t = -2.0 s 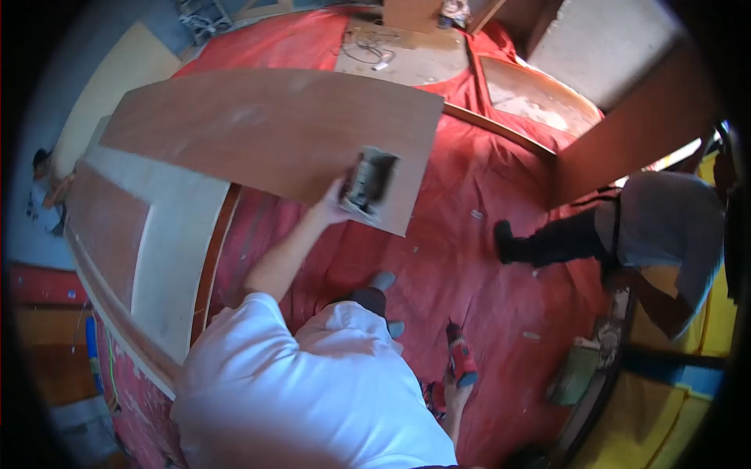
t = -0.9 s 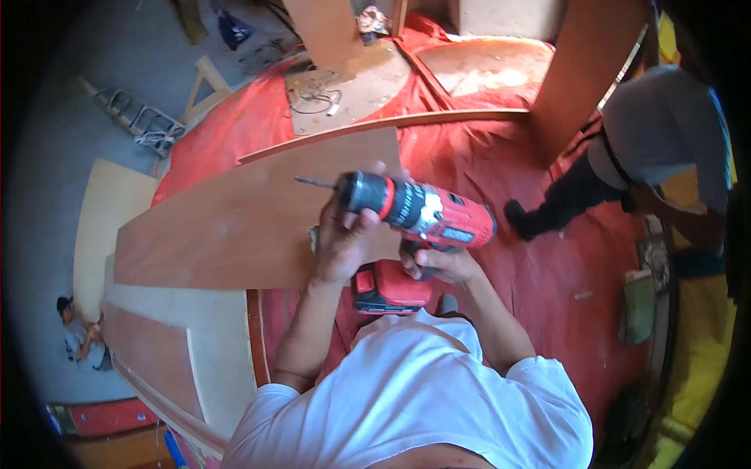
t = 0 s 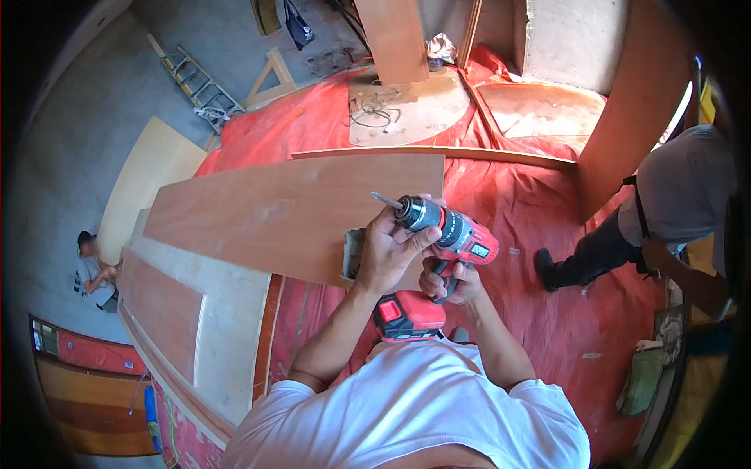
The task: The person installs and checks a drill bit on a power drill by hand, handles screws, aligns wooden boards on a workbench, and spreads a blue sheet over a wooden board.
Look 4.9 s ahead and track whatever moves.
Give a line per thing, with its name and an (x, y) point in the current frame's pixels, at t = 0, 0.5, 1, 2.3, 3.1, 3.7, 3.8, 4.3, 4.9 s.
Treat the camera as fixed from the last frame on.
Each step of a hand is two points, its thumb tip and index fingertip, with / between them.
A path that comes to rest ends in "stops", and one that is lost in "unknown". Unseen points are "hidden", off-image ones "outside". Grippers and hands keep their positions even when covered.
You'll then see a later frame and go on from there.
red cordless drill: (453, 232) (452, 233) (450, 247) (430, 249) (414, 260) (414, 265) (415, 266) (442, 244) (434, 255)
metal drill bit: (386, 200) (412, 188) (360, 197) (362, 198) (369, 192) (368, 196) (367, 196) (371, 188) (374, 193)
left hand: (436, 232)/(428, 200) (431, 222)/(416, 185) (397, 217)/(406, 190) (389, 200)/(397, 207) (399, 210)/(399, 212) (397, 213)/(397, 215) (396, 213)/(396, 219) (394, 190)/(407, 195) (398, 199)/(403, 207)
right hand: (462, 268)/(428, 254) (468, 255)/(426, 253) (434, 271)/(428, 261) (418, 274)/(422, 266) (422, 268)/(425, 259) stops

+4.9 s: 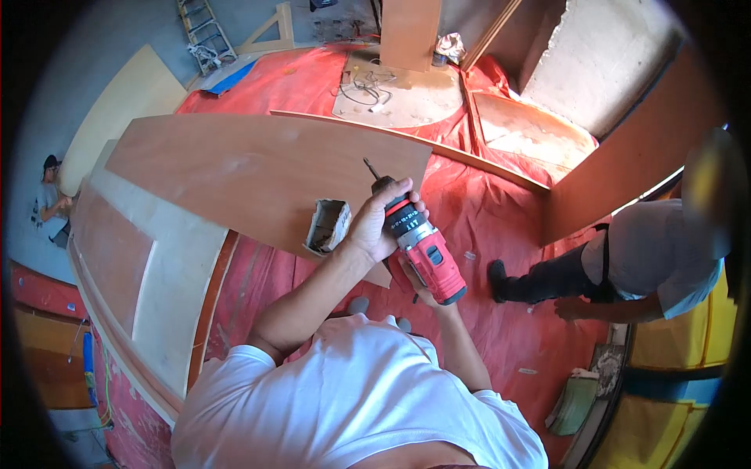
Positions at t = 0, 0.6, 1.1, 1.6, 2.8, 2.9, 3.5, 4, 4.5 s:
metal drill bit: (371, 168) (370, 172) (381, 167) (340, 165) (299, 147) (301, 147) (321, 156) (317, 203) (316, 202)
left hand: (404, 181)/(406, 190) (400, 180)/(403, 190) (414, 190)/(413, 194) (334, 157)/(363, 153) (318, 148)/(323, 133) (321, 150)/(325, 133) (336, 168)/(328, 144) (326, 206)/(327, 194) (330, 199)/(333, 195)
right hand: (404, 261)/(408, 249) (403, 264)/(406, 253) (398, 262)/(404, 261) (399, 277)/(403, 268) (408, 278)/(411, 264) (408, 278)/(411, 265) (407, 274)/(408, 260) (392, 275)/(396, 261) (397, 278)/(402, 264)

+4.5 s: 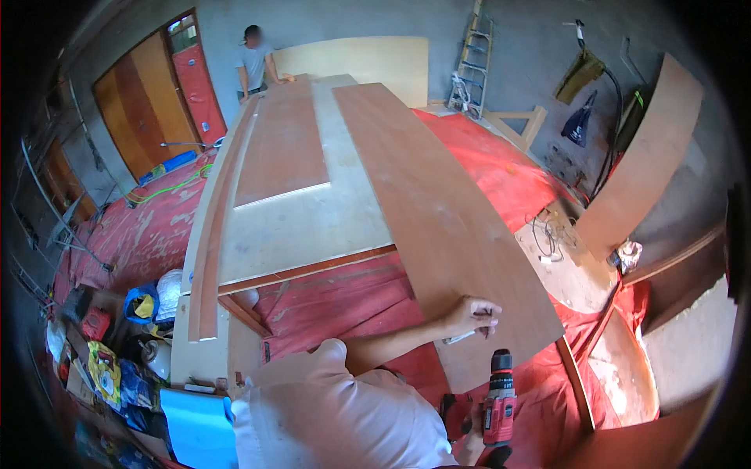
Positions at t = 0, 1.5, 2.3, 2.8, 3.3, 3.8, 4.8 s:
red cordless drill: (499, 403) (515, 406) (511, 404) (512, 405) (509, 405) (528, 404) (531, 406)
metal drill bit: (486, 312) (536, 345) (532, 339) (532, 342) (536, 340) (540, 338) hidden
left hand: (496, 320)/(498, 319) (540, 329)/(539, 338) (538, 329)/(536, 333) (538, 331)/(534, 339) (543, 336)/(543, 344) (547, 327)/(545, 340) (559, 329)/(558, 343)
right hand: (470, 400)/(480, 394) (489, 414)/(496, 407) (486, 412)/(499, 402) (490, 411)/(498, 402) (486, 409)/(495, 401) (500, 410)/(502, 398) (500, 401)/(501, 402)

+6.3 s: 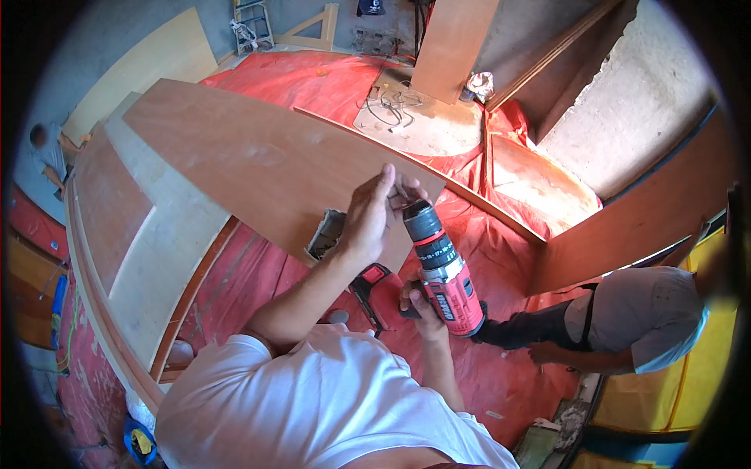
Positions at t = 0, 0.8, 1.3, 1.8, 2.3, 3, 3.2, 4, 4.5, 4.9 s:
red cordless drill: (446, 278) (445, 280) (409, 260) (383, 213) stops
metal drill bit: (399, 190) (366, 178) (384, 174) (334, 192) (334, 205) (396, 265) (410, 269) (435, 265) (426, 255) (415, 253)
left hand: (386, 165)/(411, 185) (359, 151)/(382, 150) (389, 183)/(398, 160) (343, 194)/(356, 178) (341, 209)/(349, 196) (389, 272)/(395, 268) (398, 271)/(401, 269) (414, 258)/(417, 253) (408, 252)/(411, 246) (397, 252)/(397, 249)
right hand: (411, 293)/(410, 279) (415, 300)/(414, 282) (388, 278)/(397, 265) (368, 236)/(373, 231) (363, 250)/(370, 238) (408, 272)/(410, 261) (423, 280)/(425, 272) (448, 276)/(451, 263) (447, 268)/(448, 260) (439, 264)/(441, 263)

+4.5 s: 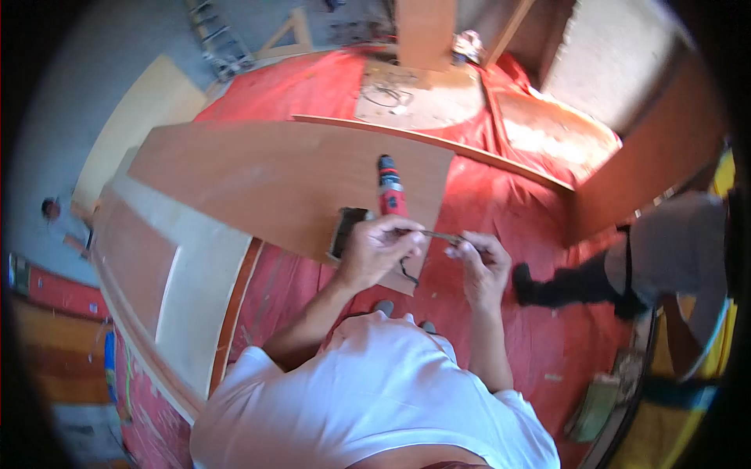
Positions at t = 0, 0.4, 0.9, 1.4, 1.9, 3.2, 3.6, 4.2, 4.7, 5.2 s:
metal drill bit: (438, 236) (427, 236) (409, 239) (428, 252) (457, 262) (449, 264) stops
left hand: (417, 237)/(420, 230) (406, 239)/(407, 236) (382, 244)/(385, 239) (405, 249)/(408, 240) (435, 262)/(437, 254) (429, 267)/(432, 259) (430, 258)/(431, 252) (437, 266)/(441, 260) (439, 264)/(441, 256) (436, 259)/(436, 252)
right hand: (464, 245)/(463, 236) (455, 242)/(457, 240) (433, 243)/(431, 246) (447, 260)/(445, 257) (472, 270)/(472, 263) (469, 271)/(466, 264) (470, 269)/(467, 260) (467, 276)/(465, 267) (463, 281)/(465, 270) (459, 282)/(464, 272)

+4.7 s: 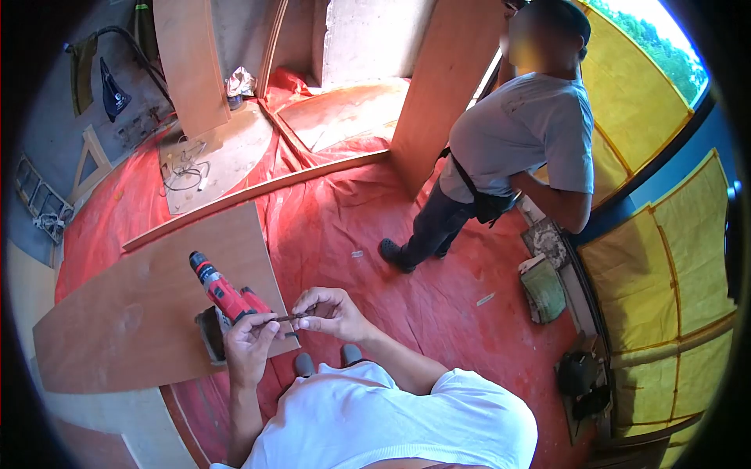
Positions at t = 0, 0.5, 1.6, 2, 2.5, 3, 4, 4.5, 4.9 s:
left hand: (275, 324)/(274, 316) (271, 322)/(268, 315) (269, 322)/(265, 315) (269, 322)/(265, 315) (270, 324)/(267, 317) (288, 337)/(286, 330) (289, 334)/(291, 329) stops
right hand: (302, 324)/(298, 314) (300, 327)/(297, 317) (303, 321)/(294, 313) (304, 326)/(296, 317) (304, 330)/(298, 321) (315, 315)/(306, 310) (304, 319)/(298, 309) stops

